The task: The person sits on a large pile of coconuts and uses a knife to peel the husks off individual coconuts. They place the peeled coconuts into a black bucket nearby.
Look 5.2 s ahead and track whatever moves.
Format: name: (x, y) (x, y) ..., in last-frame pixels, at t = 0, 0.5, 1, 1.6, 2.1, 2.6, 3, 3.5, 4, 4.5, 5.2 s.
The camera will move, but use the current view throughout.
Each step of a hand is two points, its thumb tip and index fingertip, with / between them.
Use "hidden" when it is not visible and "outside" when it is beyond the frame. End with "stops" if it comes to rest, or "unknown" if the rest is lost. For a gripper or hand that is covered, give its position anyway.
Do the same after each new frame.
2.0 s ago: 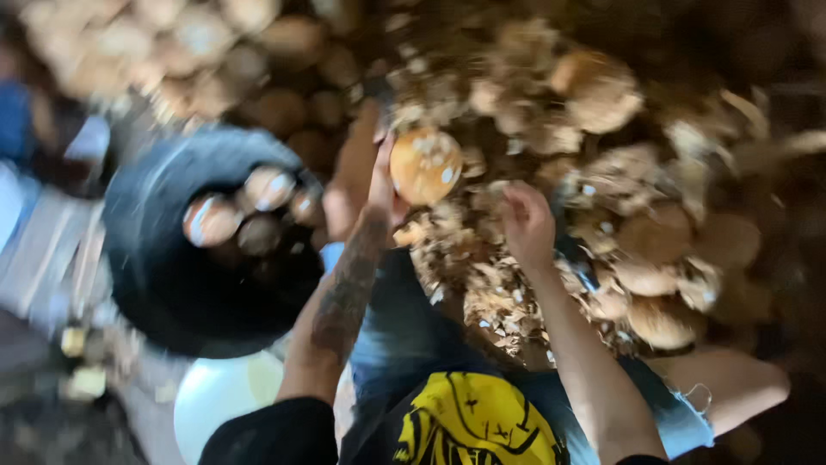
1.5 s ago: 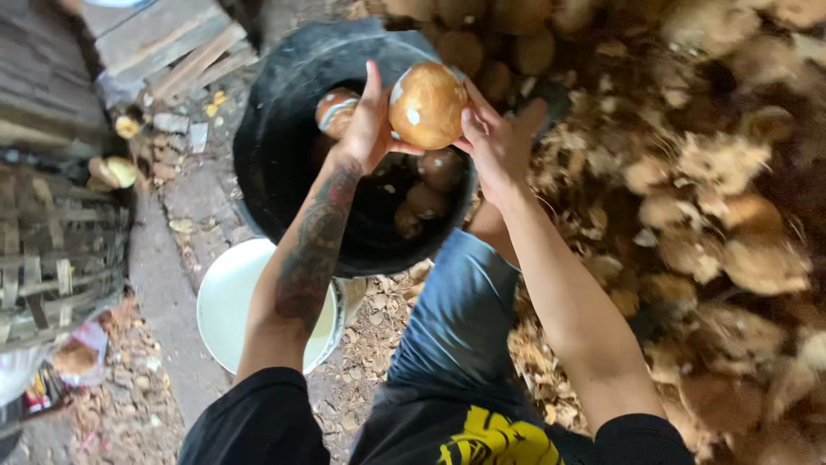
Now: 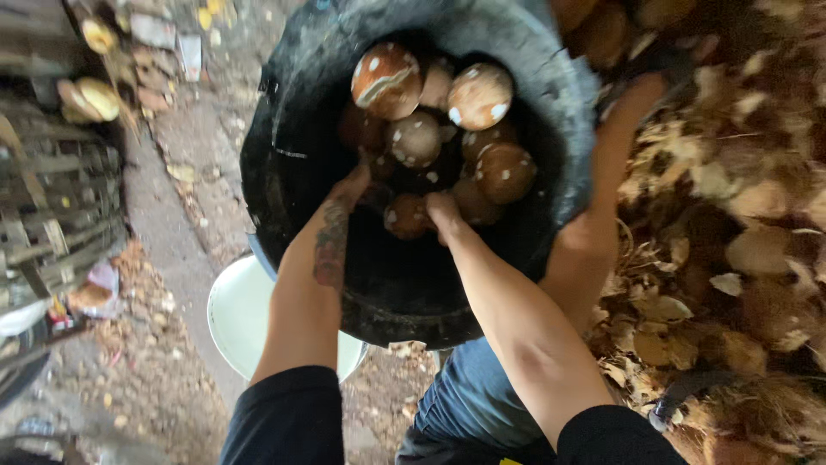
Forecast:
curved dark knife: (687, 389) (687, 389) (687, 389) (613, 354) (645, 369) outside outside outside outside outside outside
brown coconut: hidden hidden hidden (747, 156) (749, 195) (752, 447) outside outside (666, 390) (683, 330) (713, 367)
left hand: (373, 153)/(370, 171) (384, 48)/(416, 136) (774, 18)/(701, 84) (709, 197)/(762, 137) (727, 219)/(755, 163) (753, 397)/(720, 390) (771, 451)/(730, 446) outside (694, 374)/(665, 368) (696, 303)/(692, 318) (754, 339)/(748, 349)
right hand: (423, 226)/(424, 224) (507, 174)/(492, 157) (758, 364)/(745, 341) (591, 398)/(613, 398) (600, 395)/(604, 398) outside outside outside (631, 410)/(644, 418) outside (690, 447)/(703, 463)

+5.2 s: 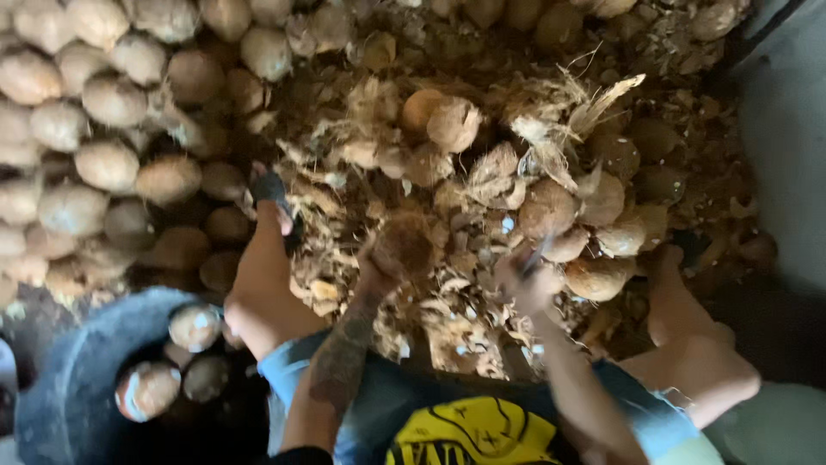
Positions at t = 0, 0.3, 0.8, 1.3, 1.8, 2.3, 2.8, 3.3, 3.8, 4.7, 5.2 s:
curved dark knife: (532, 258) (494, 270) (480, 321) (451, 324) (475, 358) (558, 385) (474, 296) (468, 283) (482, 315) (504, 300) (480, 293)
brown coconut: (403, 248) (409, 248) (410, 262) (404, 264) (406, 263) (408, 264) (414, 259) (407, 269) (418, 283) (403, 256) (399, 261)
left hand: (373, 225)/(403, 218) (376, 237)/(399, 230) (377, 245)/(410, 243) (387, 247)/(412, 247) (387, 245)/(404, 248) (388, 246)/(409, 247) (393, 249)/(411, 251) (375, 247)/(408, 245) (393, 252)/(411, 267) (373, 246)/(399, 242) (365, 250)/(385, 236)
right hand: (498, 268)/(512, 263) (471, 335)/(476, 339) (467, 361)/(470, 363) (453, 365)/(463, 372) (460, 369)/(463, 356) (503, 369)/(487, 366) (466, 372)/(469, 379) (469, 363)/(475, 367) (460, 363)/(473, 371) (486, 349)/(486, 375) (469, 354)/(478, 380)

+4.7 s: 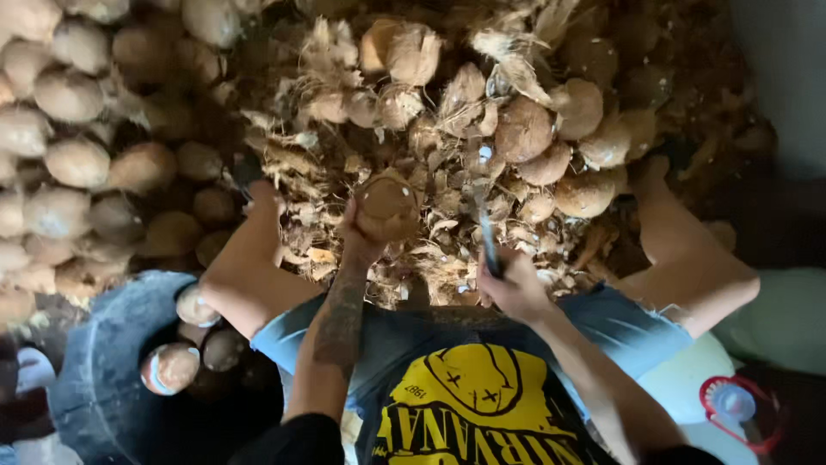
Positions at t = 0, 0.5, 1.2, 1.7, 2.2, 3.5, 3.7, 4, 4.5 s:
curved dark knife: (484, 230) (463, 230) (476, 227) (457, 239) hidden (465, 229) (521, 270) (487, 259) (435, 243)
left hand: (352, 201)/(379, 194) (344, 205)/(363, 190) (356, 203)/(376, 193) (349, 197)/(377, 190) (345, 200)/(374, 192) (345, 190)/(380, 192) (354, 195)/(381, 194) (346, 197)/(375, 189) (375, 206)/(376, 189)
right hand: (471, 281)/(474, 304) (460, 290)/(472, 314) (464, 280)/(473, 308) (467, 299)/(480, 310) (448, 295)/(457, 302) (468, 296)/(480, 302) (494, 269)/(483, 268) (455, 297)/(477, 286) (445, 286)/(450, 291)

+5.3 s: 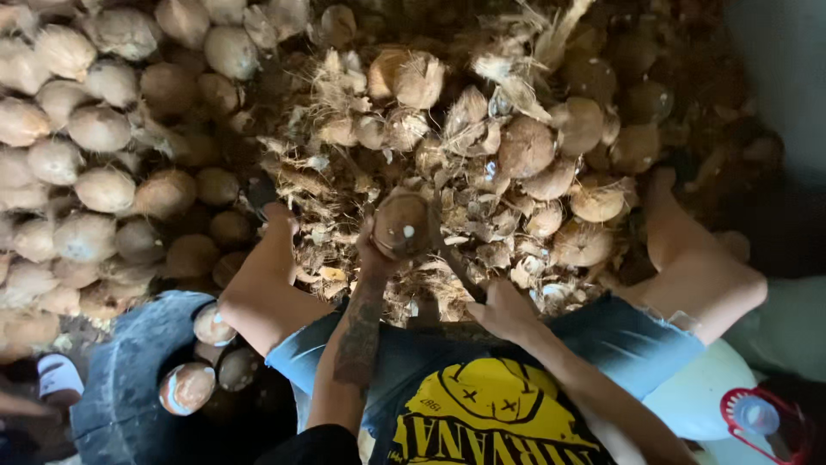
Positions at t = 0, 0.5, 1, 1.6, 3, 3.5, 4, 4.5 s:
curved dark knife: (453, 262) (542, 158) (488, 225) (479, 235) (493, 251) (469, 241) (466, 261) (464, 281)
left hand: (373, 214)/(391, 224) (365, 214)/(388, 208) (344, 226)/(383, 207) (360, 217)/(387, 207) (379, 222)/(399, 219) (372, 226)/(402, 220) (367, 222)/(391, 217) (374, 225)/(394, 220)
right hand: (466, 319)/(489, 326) (467, 306)/(469, 301) (481, 293)/(483, 311) (477, 301)/(483, 313) (468, 293)/(476, 302) (469, 304)/(487, 332) (461, 322)/(479, 333) (450, 302)/(458, 311)

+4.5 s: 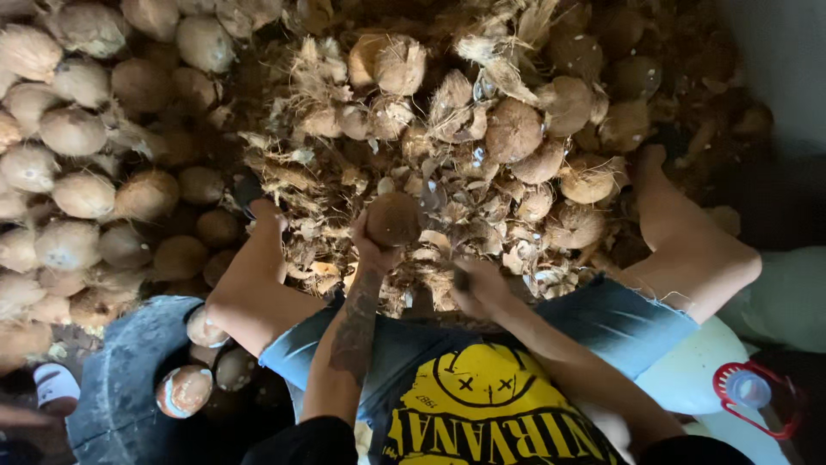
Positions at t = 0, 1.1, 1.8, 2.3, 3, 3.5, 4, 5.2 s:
curved dark knife: (458, 265) (564, 329) (463, 263) (502, 219) (461, 285) (479, 206) (447, 244) (468, 236)
left hand: (363, 214)/(384, 207) (364, 207)/(387, 208) (364, 215)/(380, 209) (342, 208)/(367, 198) (364, 201)/(378, 197) (350, 206)/(381, 198) (350, 209)/(378, 200) (333, 203)/(368, 186)
right hand: (446, 287)/(454, 296) (464, 290)/(472, 291) (445, 293)/(456, 307) (462, 281)/(470, 281) (449, 318)/(458, 304) (466, 274)/(473, 284) (464, 297)/(472, 281) (476, 299)/(480, 294)

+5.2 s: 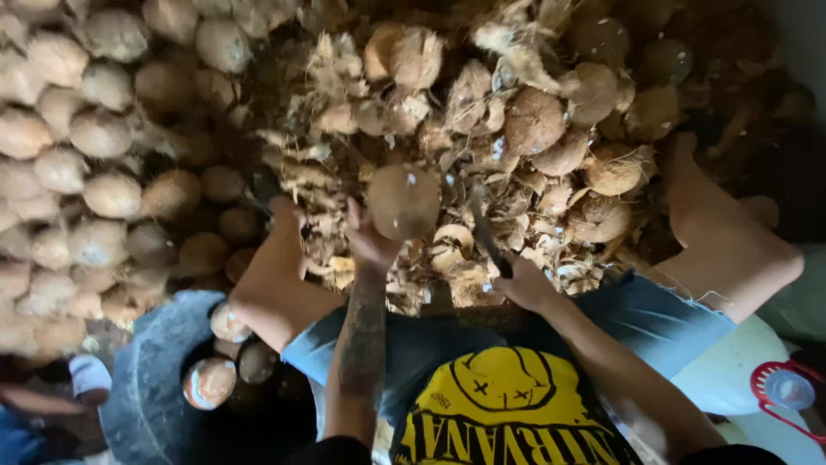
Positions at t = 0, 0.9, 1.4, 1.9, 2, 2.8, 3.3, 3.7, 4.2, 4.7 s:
curved dark knife: (485, 232) (443, 259) (471, 255) (455, 296) (446, 294) (447, 261) (483, 274) (464, 273) (495, 226) (493, 229)
brown coconut: (403, 201) (413, 215) (416, 216) (421, 213) (422, 213) (424, 214) (426, 211) (423, 213) (412, 225) (415, 211)
left hand: (350, 198)/(385, 181) (387, 197)/(409, 198) (387, 199)/(411, 200) (398, 198)/(414, 197) (402, 198)/(415, 196) (416, 199)/(419, 191) (412, 198)/(418, 185) (408, 197)/(419, 196) (372, 205)/(412, 199) (377, 210)/(402, 201)
right hand: (493, 297)/(497, 291) (467, 307)/(485, 307) (481, 310)/(487, 304) (475, 345)/(482, 314) (470, 331)/(489, 309) (477, 306)/(486, 302) (475, 298)/(482, 305) (478, 311)/(499, 297) (499, 289)/(507, 296) (506, 287)/(504, 287)

